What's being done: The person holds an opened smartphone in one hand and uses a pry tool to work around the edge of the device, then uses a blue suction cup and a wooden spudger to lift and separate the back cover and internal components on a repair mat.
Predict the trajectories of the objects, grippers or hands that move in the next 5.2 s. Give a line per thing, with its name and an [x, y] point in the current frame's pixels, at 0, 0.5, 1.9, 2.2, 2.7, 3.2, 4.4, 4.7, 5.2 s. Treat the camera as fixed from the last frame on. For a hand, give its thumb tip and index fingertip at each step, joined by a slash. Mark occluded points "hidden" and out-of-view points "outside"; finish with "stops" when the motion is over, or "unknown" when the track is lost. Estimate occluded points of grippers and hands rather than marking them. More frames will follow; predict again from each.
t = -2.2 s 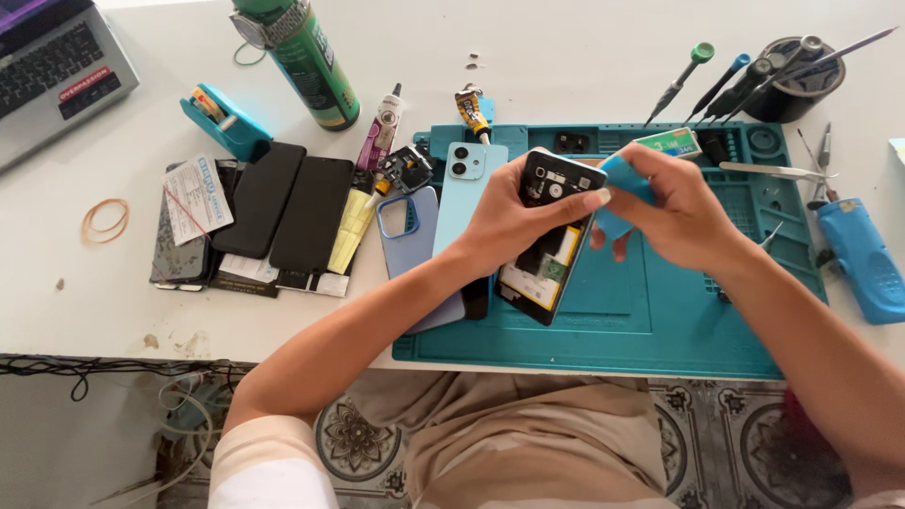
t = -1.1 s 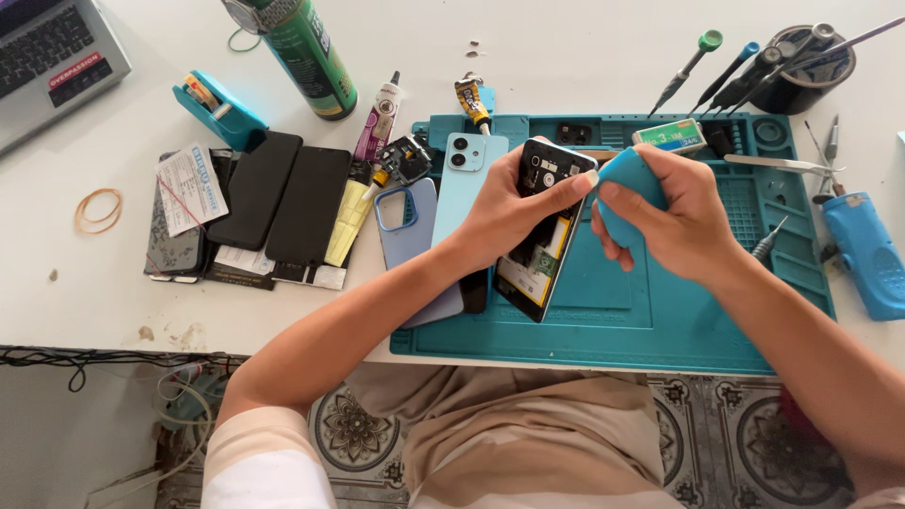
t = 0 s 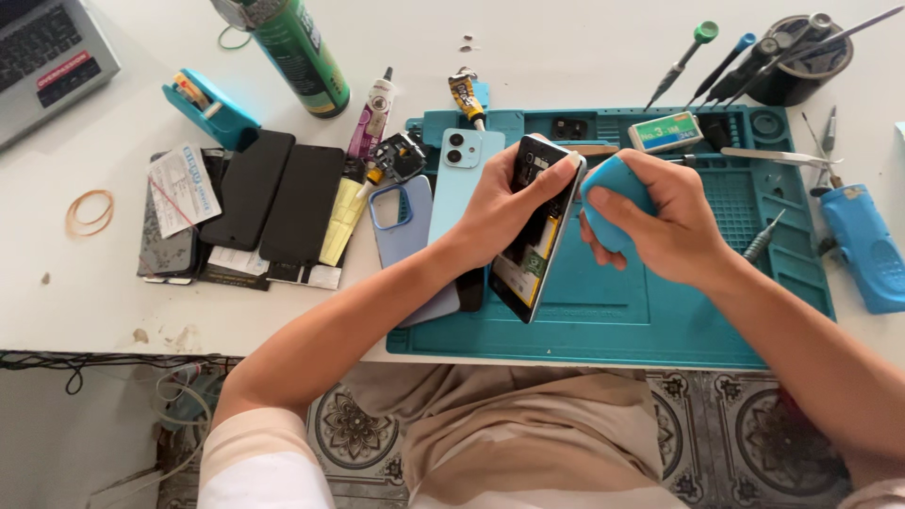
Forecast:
blue plastic pry tool: [615, 198] [618, 200] [589, 227] [592, 224] [596, 223] [613, 216] [601, 226] stops
left hand: [568, 165]/[568, 171] [573, 173]/[565, 175] [548, 160]/[537, 162] [552, 160]/[543, 162] [558, 170]/[547, 165] [578, 193]/[554, 176] [570, 177]/[554, 170] stops
right hand: [596, 193]/[594, 202] [597, 194]/[596, 199] [566, 228]/[565, 233] [572, 222]/[570, 226] [577, 220]/[577, 228] [592, 212]/[596, 218] [578, 221]/[582, 230] [579, 213]/[584, 223] [583, 213]/[583, 220]

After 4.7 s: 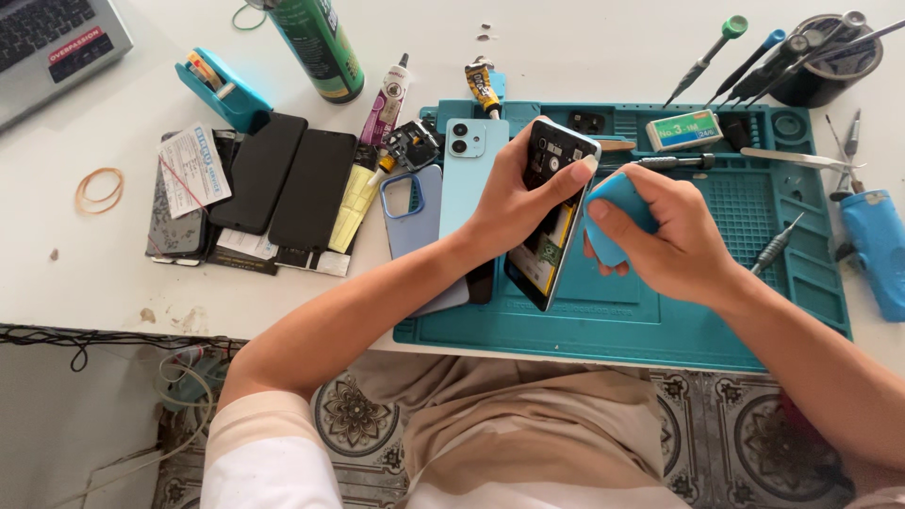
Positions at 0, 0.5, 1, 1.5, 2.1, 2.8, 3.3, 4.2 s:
opened smartphone: [552, 212] [551, 213] [549, 212] [549, 213] [553, 217] [553, 218] [545, 223] [564, 195]
blue plastic pry tool: [618, 218] [620, 217] [616, 218] [618, 219] [622, 223] [612, 225] [592, 234] [633, 179]
left hand: [586, 169]/[568, 162] [583, 167]/[570, 161] [578, 159]/[570, 161] [579, 165]/[572, 164] [587, 177]/[576, 166] [587, 172]/[586, 168] [565, 162]/[578, 173] [602, 181]/[554, 132]
right hand: [595, 209]/[599, 219] [599, 208]/[598, 216] [596, 214]/[593, 220] [596, 211]/[595, 219] [600, 211]/[605, 225] [596, 212]/[598, 224] [575, 221]/[575, 222] [622, 145]/[621, 168]

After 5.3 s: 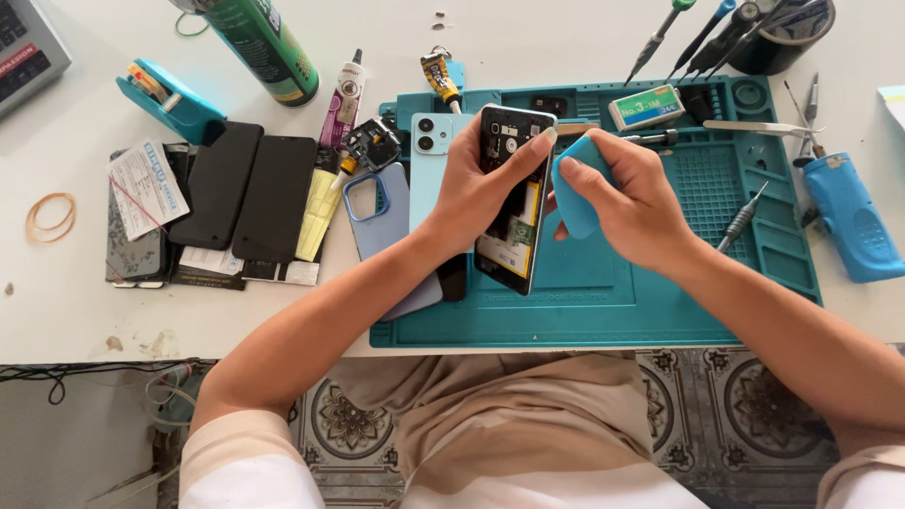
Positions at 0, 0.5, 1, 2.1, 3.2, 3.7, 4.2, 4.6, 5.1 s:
opened smartphone: [515, 198] [520, 199] [520, 199] [492, 184] [525, 120] [512, 113] [495, 104] [492, 94] [505, 100]
blue plastic pry tool: [580, 184] [585, 184] [586, 187] [532, 244] [567, 198] [554, 208] [564, 188] [535, 196] [545, 185]
left hand: [542, 142]/[528, 141] [547, 142]/[537, 140] [549, 149]/[535, 142] [503, 112]/[503, 119] [541, 145]/[537, 125] [533, 141]/[523, 120] [511, 114]/[510, 112] [479, 91]/[500, 117] [493, 106]/[521, 115]
right hand: [569, 163]/[554, 170] [574, 162]/[556, 162] [572, 169]/[571, 184] [518, 231]/[526, 236] [536, 232]/[545, 192] [522, 238]/[532, 203] [535, 218]/[553, 193] [518, 203]/[520, 190] [532, 182]/[534, 180]

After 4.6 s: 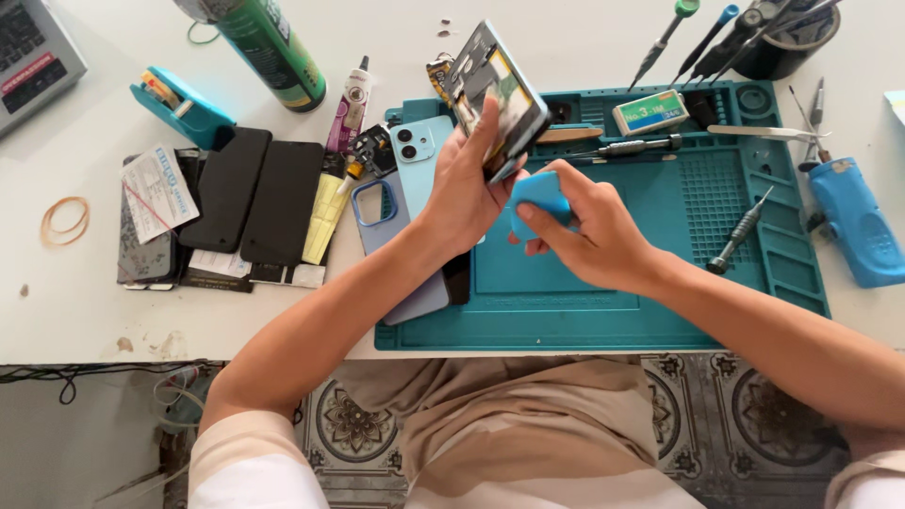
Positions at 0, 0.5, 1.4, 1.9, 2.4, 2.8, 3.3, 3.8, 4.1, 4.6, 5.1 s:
opened smartphone: [496, 102] [509, 108] [514, 104] [476, 86] [489, 101] [505, 121] [535, 139] [553, 153] [557, 156] [562, 159] [569, 159]
blue plastic pry tool: [539, 202] [549, 191] [540, 203] [533, 219] [590, 208] [579, 199] [587, 197] [618, 195] [618, 196] [633, 188] [655, 179]
left hand: [483, 99]/[504, 124] [497, 114]/[525, 122] [509, 127]/[510, 120] [500, 121]/[512, 87] [511, 119]/[505, 103] [541, 148]/[516, 110] [549, 151]/[542, 116] [571, 174]/[558, 136] [579, 191]/[560, 143] [582, 187]/[558, 148] [591, 218]/[558, 145]
right hand: [522, 209]/[524, 196] [536, 188]/[537, 186] [519, 211]/[518, 218] [518, 224]/[516, 223] [545, 212]/[575, 216] [553, 213]/[543, 182] [559, 204]/[564, 182] [580, 193]/[586, 169] [581, 195]/[575, 162] [595, 186]/[588, 157] [616, 177]/[626, 155]

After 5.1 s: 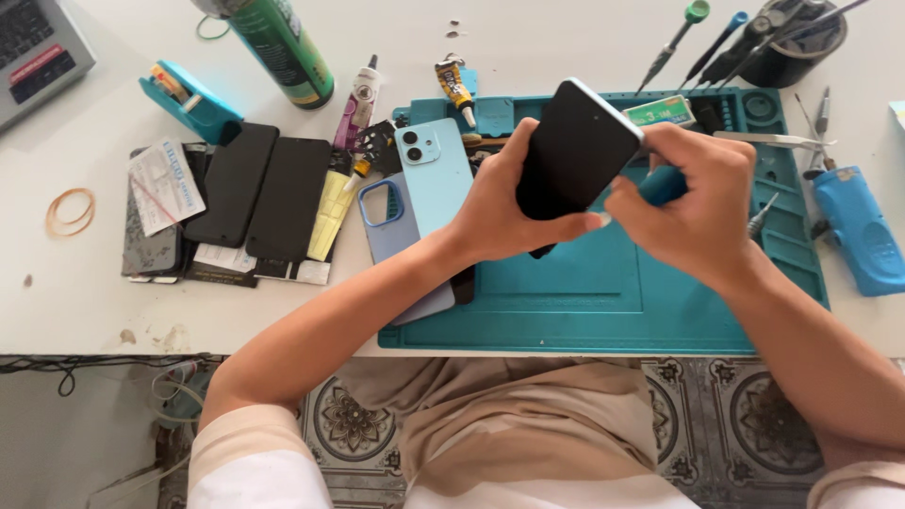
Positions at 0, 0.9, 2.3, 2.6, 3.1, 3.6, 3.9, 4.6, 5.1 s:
opened smartphone: [574, 163] [547, 167] [550, 204] [550, 206] [547, 204] [546, 220] [540, 226] [546, 212] [548, 221]
blue plastic pry tool: [659, 184] [656, 171] [645, 169] [647, 171] [651, 172] [651, 204] [632, 224] [654, 192] [654, 198]
left hand: [594, 221]/[563, 149] [558, 168]/[549, 109] [540, 142]/[596, 175] [536, 148]/[598, 181] [525, 138]/[587, 169] [548, 157]/[562, 94] [555, 161]/[577, 163] [529, 129]/[568, 107] [539, 138]/[570, 141]
right hand: [619, 182]/[630, 159] [602, 156]/[600, 115] [604, 144]/[629, 132] [605, 149]/[626, 136] [605, 147]/[624, 150] [614, 153]/[632, 150] [597, 178]/[610, 168] [608, 178]/[608, 157] [611, 190]/[609, 158]

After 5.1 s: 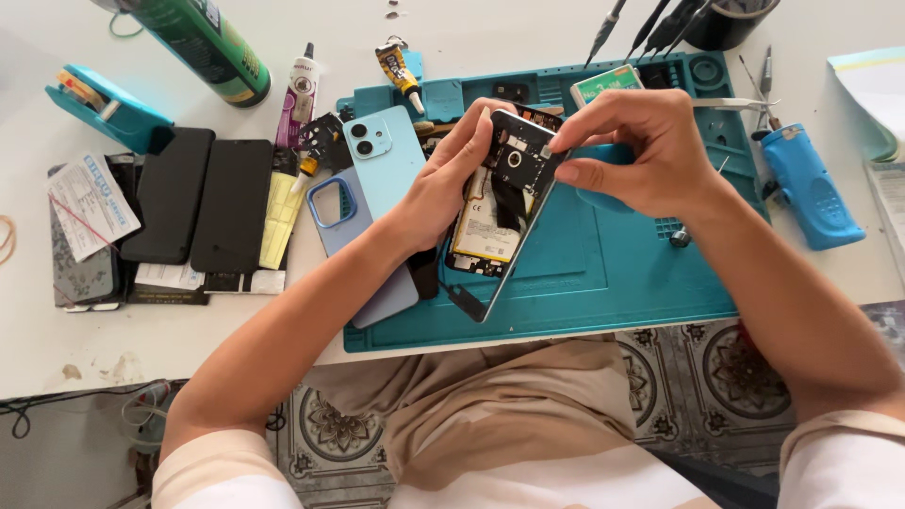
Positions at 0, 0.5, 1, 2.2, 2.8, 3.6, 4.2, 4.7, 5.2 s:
opened smartphone: [502, 205] [499, 213] [493, 190] [467, 168] [466, 156] [467, 163] [485, 170] stops
blue plastic pry tool: [604, 173] [603, 156] hidden [586, 157] [635, 164] stops
wooden toothbrush: [455, 125] [455, 125] [455, 125] [455, 125] [455, 125] [546, 108] outside [568, 62] [551, 92]
left hand: [484, 120]/[517, 121] [473, 110]/[505, 135] [440, 97]/[496, 107] [406, 76]/[449, 95] [391, 69]/[486, 75] [400, 62]/[459, 85] [420, 68]/[495, 82] [421, 73]/[466, 94] [416, 67]/[456, 92]
right hand: [561, 168]/[555, 135] [556, 142]/[555, 128] [538, 270]/[521, 253] [554, 155]/[579, 143] [619, 129]/[623, 101] [552, 124]/[555, 89] [636, 28]/[645, 25] [656, 24]/[660, 55] [607, 72]/[639, 104]

